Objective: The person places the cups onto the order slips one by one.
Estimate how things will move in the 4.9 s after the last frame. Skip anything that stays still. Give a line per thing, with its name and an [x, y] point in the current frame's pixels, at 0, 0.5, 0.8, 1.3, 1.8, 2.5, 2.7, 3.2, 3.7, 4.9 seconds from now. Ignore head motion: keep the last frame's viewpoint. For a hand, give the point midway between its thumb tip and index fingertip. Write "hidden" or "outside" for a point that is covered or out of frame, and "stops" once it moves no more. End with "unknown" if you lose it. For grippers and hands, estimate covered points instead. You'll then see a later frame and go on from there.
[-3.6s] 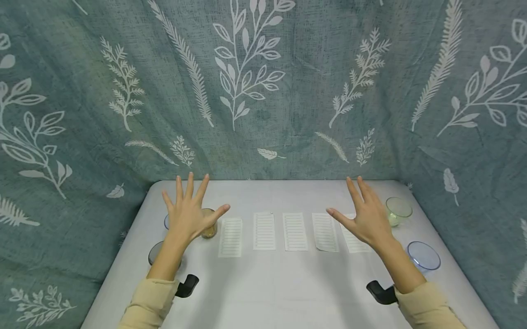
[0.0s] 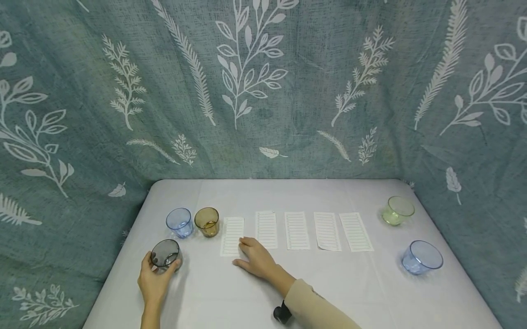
gray glass cup: [166, 255] [166, 255] [166, 255] [166, 255] [166, 255] [163, 250] [162, 246] [171, 237] [188, 235] [218, 224]
left hand: [173, 253] [172, 253] [173, 252] [173, 252] [173, 252] [170, 248] [169, 244] [177, 235] [193, 232] [222, 221]

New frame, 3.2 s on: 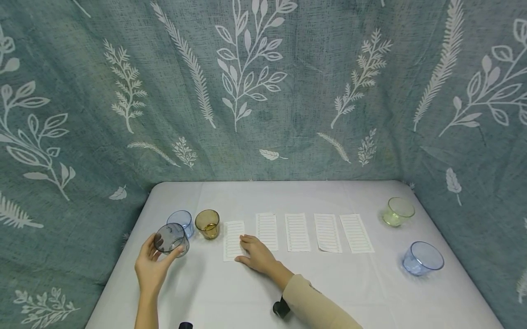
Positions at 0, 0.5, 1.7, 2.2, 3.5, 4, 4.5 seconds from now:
gray glass cup: [171, 239] [188, 237] [218, 226] [228, 225] [233, 223] stops
left hand: [177, 237] [193, 234] [223, 223] [234, 222] [237, 220] stops

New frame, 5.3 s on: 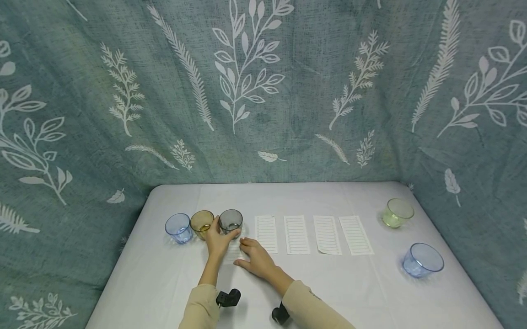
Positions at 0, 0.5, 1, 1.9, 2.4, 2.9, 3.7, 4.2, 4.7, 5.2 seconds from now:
left hand: [236, 220] [236, 221] [234, 221] [210, 220] stops
right hand: [244, 249] [245, 249] [245, 250] [270, 238] [273, 240] [272, 243] unknown

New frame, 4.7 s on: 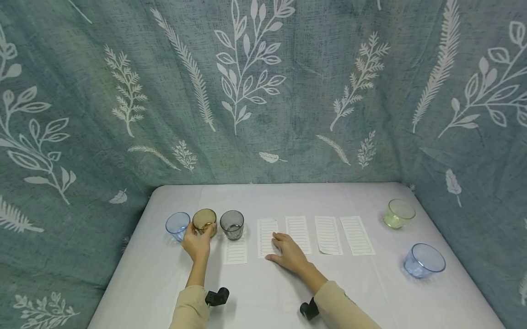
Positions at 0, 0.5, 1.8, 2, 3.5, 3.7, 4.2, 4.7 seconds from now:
amber glass cup: [204, 223] [204, 222] [205, 225] [203, 223] [239, 198] [245, 198] [258, 204] [263, 208]
left hand: [213, 220] [213, 220] [213, 221] [211, 220] [242, 194] [248, 195] [260, 199] [266, 204]

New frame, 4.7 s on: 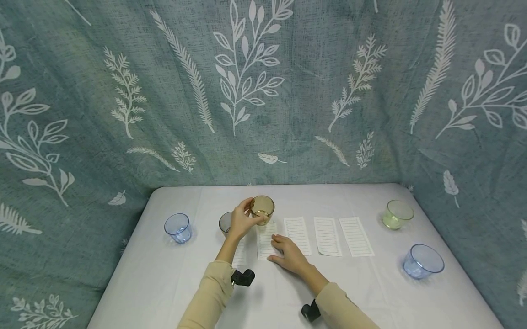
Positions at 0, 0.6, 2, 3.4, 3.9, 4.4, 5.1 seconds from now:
amber glass cup: [262, 209] [266, 215] [262, 221] stops
left hand: [265, 205] [270, 211] [266, 217] [266, 218] [264, 218] [253, 216] [201, 220]
right hand: [276, 246] [276, 246] [275, 245] [275, 246] [275, 246] [287, 241] [303, 245]

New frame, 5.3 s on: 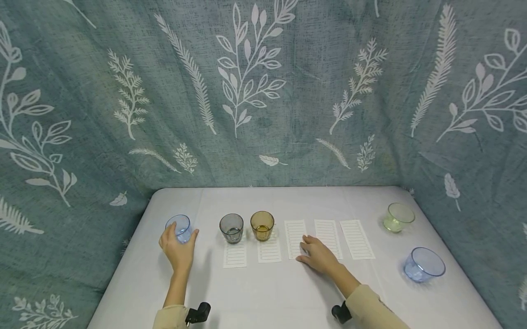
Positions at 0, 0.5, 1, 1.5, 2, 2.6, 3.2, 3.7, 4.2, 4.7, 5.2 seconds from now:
blue glass cup: [179, 228] [179, 228] [178, 229] [178, 228] [177, 228] [179, 229] [187, 224] [199, 214] [212, 208] [222, 206] [235, 204]
left hand: [196, 224] [190, 228] [187, 227] [186, 226] [186, 225] [187, 226] [194, 220] [205, 210] [216, 204] [226, 202] [239, 200]

